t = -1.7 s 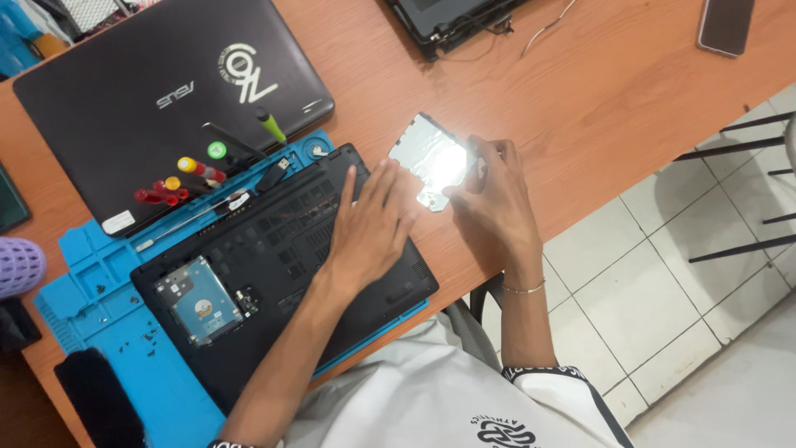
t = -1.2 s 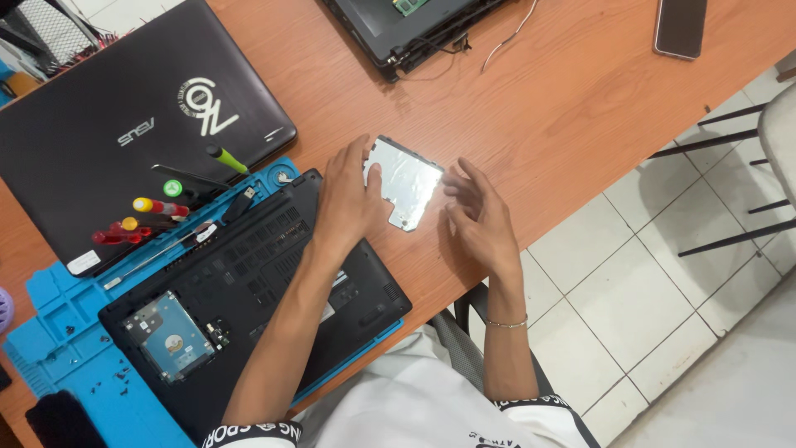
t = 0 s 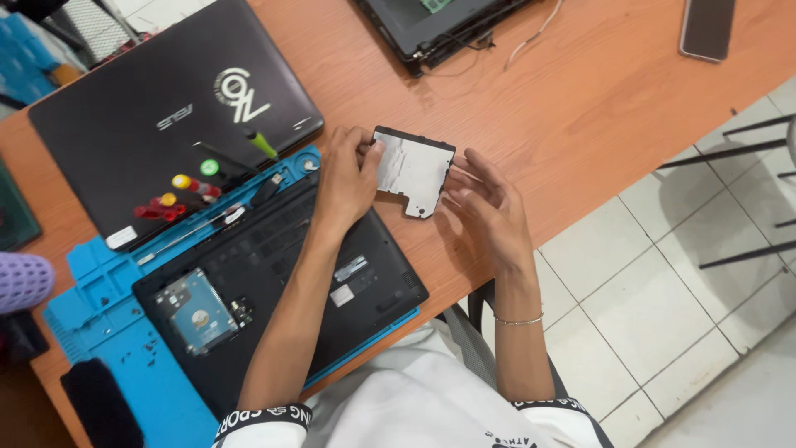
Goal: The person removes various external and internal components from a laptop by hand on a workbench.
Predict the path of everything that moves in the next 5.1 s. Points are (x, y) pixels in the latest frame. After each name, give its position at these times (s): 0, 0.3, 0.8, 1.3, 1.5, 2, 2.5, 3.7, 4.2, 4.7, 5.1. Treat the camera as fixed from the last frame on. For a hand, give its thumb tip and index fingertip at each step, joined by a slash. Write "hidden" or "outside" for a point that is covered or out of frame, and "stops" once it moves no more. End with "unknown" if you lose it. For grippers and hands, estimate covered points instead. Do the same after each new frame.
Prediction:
black drive bay cover with foil lining: (413, 169) (365, 192) (267, 258) (233, 311) (233, 314) (240, 310) stops
left hand: (381, 143)/(375, 143) (321, 169)/(319, 164) (225, 239)/(221, 226) (192, 295)/(189, 283) (175, 307)/(176, 290) (203, 312)/(185, 295) (212, 309)/(194, 295) (218, 330)/(198, 307) (218, 332)/(197, 308) (223, 328)/(200, 309) (226, 320)/(211, 291)
right hand: (460, 192)/(467, 153) (413, 187)/(404, 166) (295, 261)/(271, 230) (286, 330)/(237, 284) (287, 330)/(236, 291) (286, 328)/(240, 292) (285, 327)/(246, 294) (289, 328)/(248, 296) (287, 331)/(248, 300) (290, 329)/(259, 301) (291, 326)/(260, 301)

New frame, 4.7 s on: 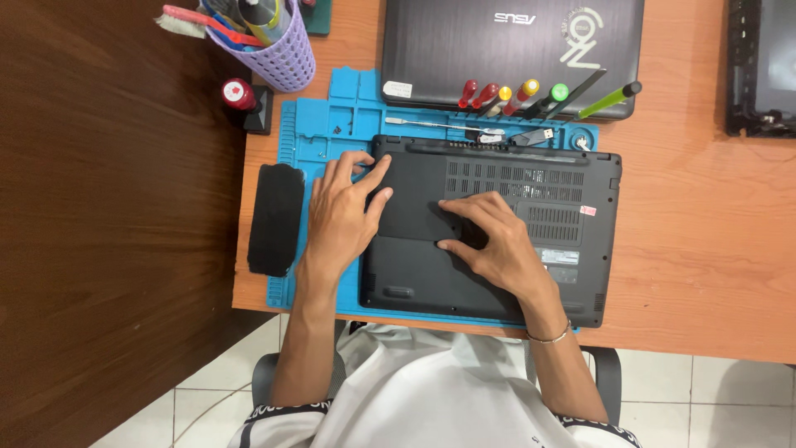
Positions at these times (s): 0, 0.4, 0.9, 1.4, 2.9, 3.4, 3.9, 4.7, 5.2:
black drive bay cover with foil lining: (414, 198) (425, 192) (437, 199) (443, 202) (442, 200) (442, 206) (456, 207) stops
left hand: (391, 193)/(388, 160) (400, 190)/(413, 157) (426, 198)/(444, 165) (427, 200)/(441, 162) (436, 226)/(431, 170) (449, 244)/(426, 171) (432, 268)/(413, 218) (438, 280)/(416, 227) (446, 224)/(433, 170)
right hand: (442, 248)/(444, 203) (444, 246)/(445, 205) (457, 245)/(460, 208) (458, 247)/(465, 209) (458, 244)/(457, 220) (460, 239)/(457, 217) (452, 239)/(449, 221) (450, 236)/(444, 215) (464, 249)/(463, 206)

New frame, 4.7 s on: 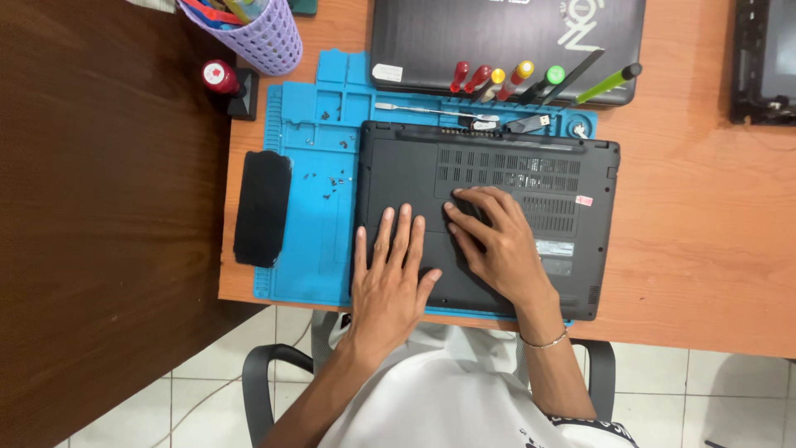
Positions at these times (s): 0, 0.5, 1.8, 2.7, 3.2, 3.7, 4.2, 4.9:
left hand: (440, 273)/(419, 218) (449, 216)/(437, 161) (452, 195)/(430, 141) (465, 196)/(450, 141) (508, 210)/(530, 165) (447, 197)/(438, 145) (399, 227)/(382, 185) (380, 218)/(369, 181)
right hand: (453, 228)/(447, 206) (467, 242)/(467, 198) (605, 216)/(645, 189) (535, 208)/(575, 162) (568, 208)/(624, 166) (602, 247)/(637, 212) (542, 284)/(618, 235) (606, 265)/(631, 231)

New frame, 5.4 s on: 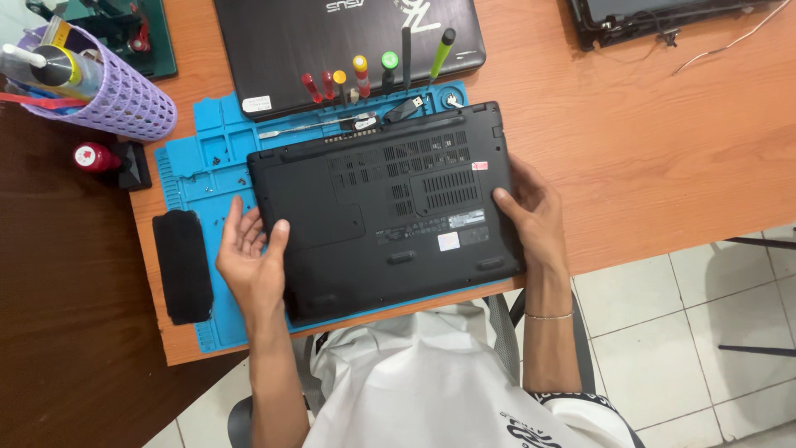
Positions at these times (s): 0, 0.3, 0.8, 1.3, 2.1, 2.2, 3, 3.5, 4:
black Acer laptop: (387, 212) (384, 210) (388, 183) (397, 166) (409, 223) (411, 227) (467, 193) (585, 175) (656, 149)
left hand: (284, 224)/(237, 198) (273, 211)/(262, 194) (250, 206)/(228, 176) (250, 219)/(200, 182) (259, 258)/(269, 218) (276, 262)/(276, 218) (348, 199)/(341, 176) (487, 173)/(475, 154) (579, 149)/(564, 124)
right hand: (494, 192)/(505, 153) (508, 179)/(509, 155) (549, 148)/(537, 125) (571, 138)/(585, 93) (554, 195)/(536, 162) (548, 198)/(523, 164) (602, 189)/(600, 150) (725, 166)/(729, 131) (793, 133)/outside

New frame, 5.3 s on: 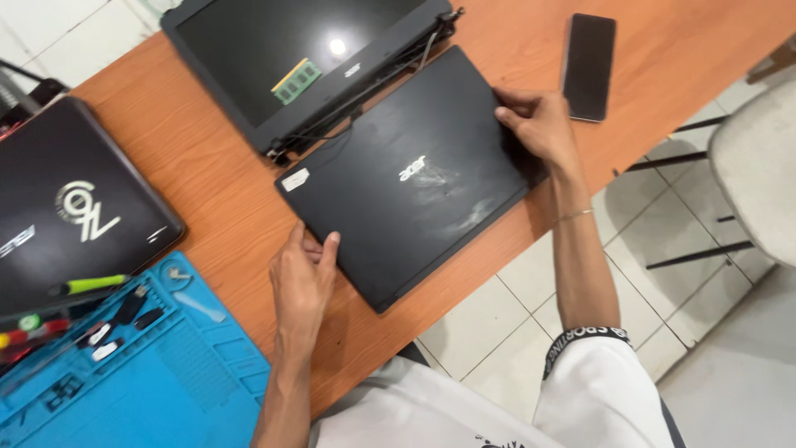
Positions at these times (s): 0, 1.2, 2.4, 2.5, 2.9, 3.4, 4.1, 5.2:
black Acer laptop: (415, 178) (386, 175) stops
detached Acer laptop screen: (305, 47) (305, 47) (305, 47) (305, 47) (305, 47) (305, 47) (305, 47) (271, 38)
left hand: (334, 235)/(306, 219) (207, 284)/(191, 267) (6, 426)/(37, 426) (8, 421)/(34, 422) (46, 389)/(66, 380) (61, 358)/(84, 334) (160, 201)/(173, 197) (168, 124)/(143, 114)
right hand: (497, 111)/(497, 85) (293, 201)/(275, 164) (176, 254)/(174, 248) (171, 258)/(169, 248) (146, 260)/(145, 246) (94, 257)/(105, 241) (327, 31)/(333, 40) outside

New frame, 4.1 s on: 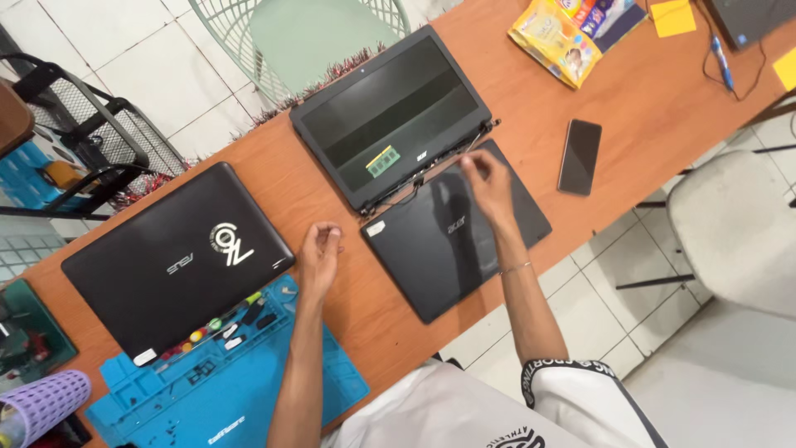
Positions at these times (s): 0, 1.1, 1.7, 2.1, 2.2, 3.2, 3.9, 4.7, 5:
detached Acer laptop screen: (391, 119) (393, 117) (393, 121) (403, 145) (404, 148) (402, 147) (387, 159) (314, 155) (271, 185)
green RAM stick: (382, 161) (382, 161) (382, 161) (382, 161) (382, 161) (420, 228) (422, 235) stops
left hand: (336, 229)/(338, 226) (344, 182)/(328, 173) (344, 192)/(335, 179) (346, 204)/(334, 190) (349, 203)/(335, 188) (413, 227)/(411, 223) (328, 206)/(327, 205) (240, 232)/(229, 227) (192, 278)/(207, 266)
right hand: (464, 159)/(461, 160) (482, 98)/(479, 85) (493, 114)/(491, 97) (489, 133)/(484, 127) (488, 136)/(483, 130) (486, 141)/(483, 137) (473, 150)/(471, 146) (425, 136)/(414, 132) (395, 164)/(390, 143)

